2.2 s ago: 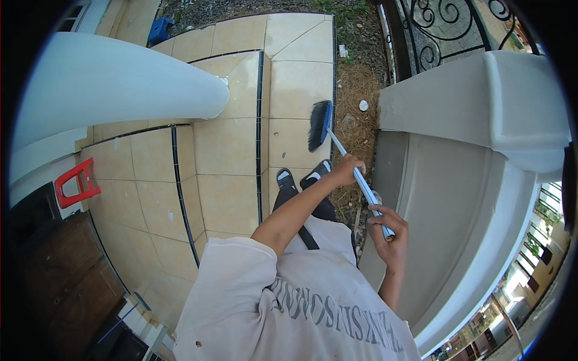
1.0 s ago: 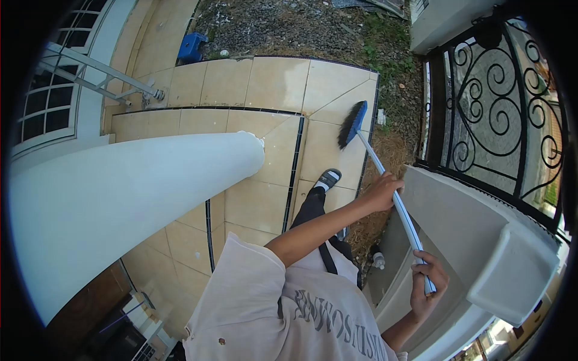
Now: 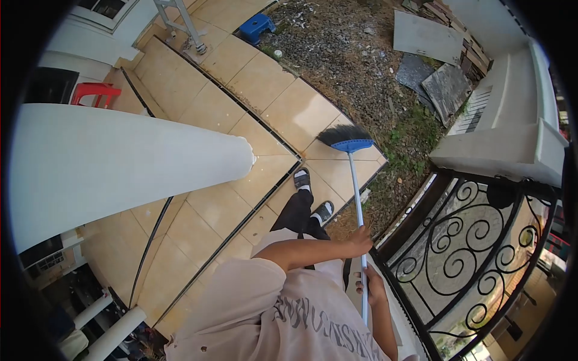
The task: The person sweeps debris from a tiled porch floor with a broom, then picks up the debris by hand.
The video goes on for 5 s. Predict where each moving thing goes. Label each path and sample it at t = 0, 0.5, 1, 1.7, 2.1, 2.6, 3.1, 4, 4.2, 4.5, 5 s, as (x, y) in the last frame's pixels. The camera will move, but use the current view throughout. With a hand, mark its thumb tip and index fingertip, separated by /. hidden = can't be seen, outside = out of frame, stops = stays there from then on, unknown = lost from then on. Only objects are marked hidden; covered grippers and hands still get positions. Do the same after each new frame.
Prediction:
blue broom with dark bristles: (358, 199) (319, 125) (234, 68) (273, 90) (245, 82) (292, 100) (324, 148) (300, 160) (346, 213) (357, 215) (299, 117)
left hand: (360, 249)/(361, 247) (274, 173)/(271, 173) (305, 281)/(307, 283) (302, 282)/(305, 282) (303, 279)/(307, 280) (290, 269)/(294, 270) (265, 251)/(269, 252) (232, 212)/(235, 212) (235, 230)/(237, 231) (240, 234)/(242, 235) (236, 214)/(238, 214)
right hand: (365, 269)/(362, 267) (343, 174)/(343, 173) (241, 75)/(241, 78) (292, 102)/(293, 101) (256, 88)/(258, 91) (320, 120)/(321, 121) (350, 174)/(350, 180) (311, 192)/(313, 189) (350, 248)/(352, 243) (358, 261)/(366, 252) (300, 133)/(303, 134)

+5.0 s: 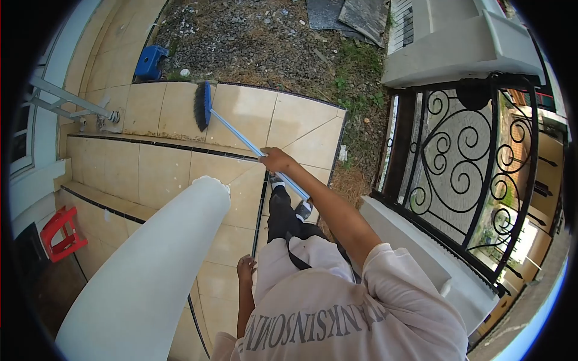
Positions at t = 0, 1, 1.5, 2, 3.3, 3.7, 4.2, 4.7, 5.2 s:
blue broom with dark bristles: (246, 142) (318, 202) (392, 269) (352, 281) (306, 297) (333, 296) outside outside outside
left hand: (249, 259)/(250, 256) (245, 235)/(245, 232) (286, 260)/(285, 261) (366, 337)/(380, 332) (316, 304)/(317, 300) (320, 320)/(321, 313) (309, 338)/(312, 332) (255, 354)/(253, 353) (238, 340)/(235, 340)
right hand: (257, 159)/(259, 154) (331, 235)/(331, 225) (388, 292)/(390, 284) (349, 282)/(348, 279) (327, 333)/(326, 322) (336, 310)/(337, 304) outside outside outside

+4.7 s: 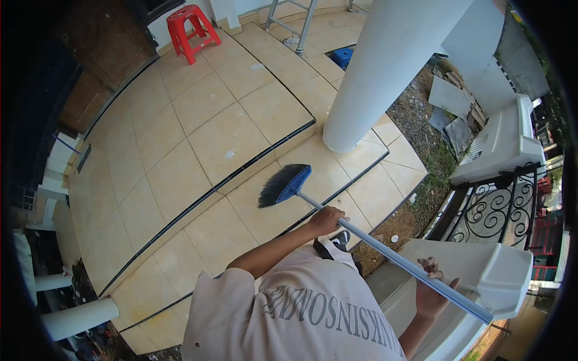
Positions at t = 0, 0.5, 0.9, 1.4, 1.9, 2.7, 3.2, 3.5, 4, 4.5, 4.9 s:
blue broom with dark bristles: (357, 232) (309, 219) (303, 219) (381, 210) (474, 183) (467, 106) (447, 81) (424, 71) (377, 35) (342, 20) (320, 23)
left hand: (345, 221)/(338, 222) (302, 215)/(299, 212) (300, 214)/(296, 213) (354, 212)/(351, 211) (447, 194)/(441, 193) (451, 121)/(449, 120) (437, 90)/(436, 89) (418, 78)/(417, 78) (384, 44)/(382, 39) (366, 64)/(362, 66) (366, 73)/(365, 76)
right hand: (457, 281)/(435, 273) (370, 243)/(365, 258) (345, 248)/(349, 259) (482, 243)/(458, 241) (538, 219)/(528, 212) (522, 112)/(514, 119) (476, 88)/(468, 81) (455, 77)/(448, 77) (411, 41)/(409, 45) (356, 24)/(356, 27) (328, 23)/(330, 26)

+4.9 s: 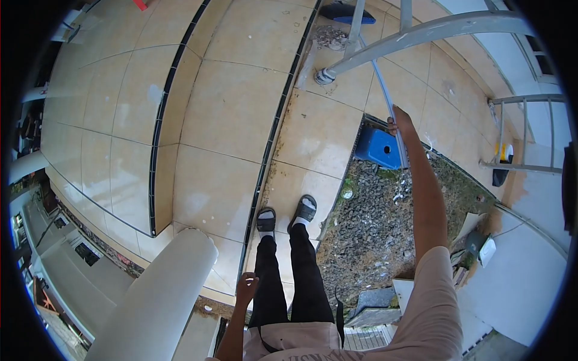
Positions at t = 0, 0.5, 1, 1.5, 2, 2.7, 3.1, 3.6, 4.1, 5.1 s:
blue broom with dark bristles: (382, 83) (394, 91) (412, 128) (413, 161) (405, 163) (401, 175) (401, 177) (394, 176) (399, 175) (400, 125)
small blue plastic stool: (379, 148) (379, 148) (379, 148) (379, 148) (379, 148) (383, 157) (377, 218) (370, 228) stops
crumpled grey debris clump: (330, 38) (330, 38) (354, 78) (360, 101) stops
left hand: (256, 278)/(253, 274) (269, 272)/(267, 269) (265, 265)/(262, 262) (287, 249)/(284, 246) (362, 179)/(368, 170) (380, 170)/(391, 162) (377, 229)/(383, 223) (374, 182)/(375, 170) (389, 172)/(392, 166) (399, 154)/(405, 144)
right hand: (393, 104)/(391, 112) (415, 115)/(416, 124) (437, 162)/(434, 168) (428, 202)/(423, 206) (420, 211)/(418, 204) (414, 213)/(413, 210) (412, 213)/(412, 210) (403, 217)/(402, 208) (410, 251)/(411, 237) (417, 206)/(414, 199)

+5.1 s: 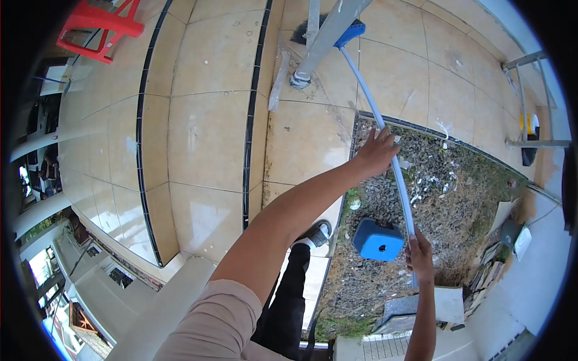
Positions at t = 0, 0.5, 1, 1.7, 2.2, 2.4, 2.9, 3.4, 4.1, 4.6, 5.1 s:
blue broom with dark bristles: (380, 125) (394, 108) (386, 95) (413, 182) (405, 203) (413, 245) (395, 246) (330, 234) (362, 262) (300, 231) (354, 254)
left hand: (387, 164)/(393, 149) (425, 154)/(421, 130) (411, 134)/(406, 115) (417, 236)/(423, 224) (409, 239)/(405, 232) (406, 300)/(412, 294) (402, 286)/(400, 277) (338, 305)/(341, 302) (355, 321)/(359, 318) (320, 278)/(312, 278) (346, 328)/(350, 327)
right hand: (412, 235)/(411, 223) (466, 206)/(467, 189) (460, 189)/(458, 177) (427, 336)/(429, 313) (399, 327)/(409, 305) outside outside/(412, 345) outside outside (319, 358)/(327, 342) outside

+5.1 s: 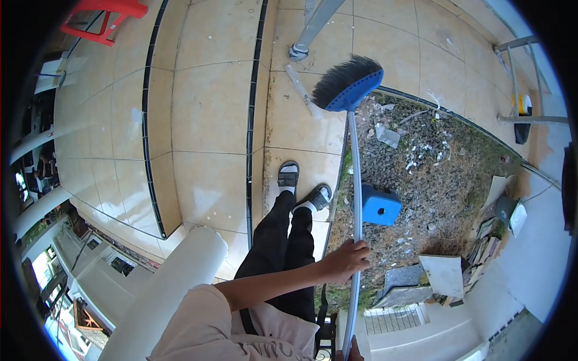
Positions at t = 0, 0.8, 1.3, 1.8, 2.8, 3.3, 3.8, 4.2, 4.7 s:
blue broom with dark bristles: (358, 194) (416, 206) (382, 71) (382, 44) (412, 55) (439, 96) (434, 148) (387, 117) (433, 165)
left hand: (356, 270)/(360, 267) (413, 264)/(416, 261) (405, 117)/(407, 102) (418, 84)/(419, 57) (451, 103)/(446, 80) (467, 164)/(470, 150) (454, 210)/(455, 200) (413, 168)/(406, 162) (447, 236)/(451, 227)
right hand: (338, 353)/(351, 339) (392, 356)/(406, 338) (436, 161)/(436, 149) (465, 86)/(464, 80) (483, 115)/(481, 110) (498, 220)/(496, 209) (489, 256)/(490, 240) (449, 215)/(448, 201) (471, 303)/(476, 280)

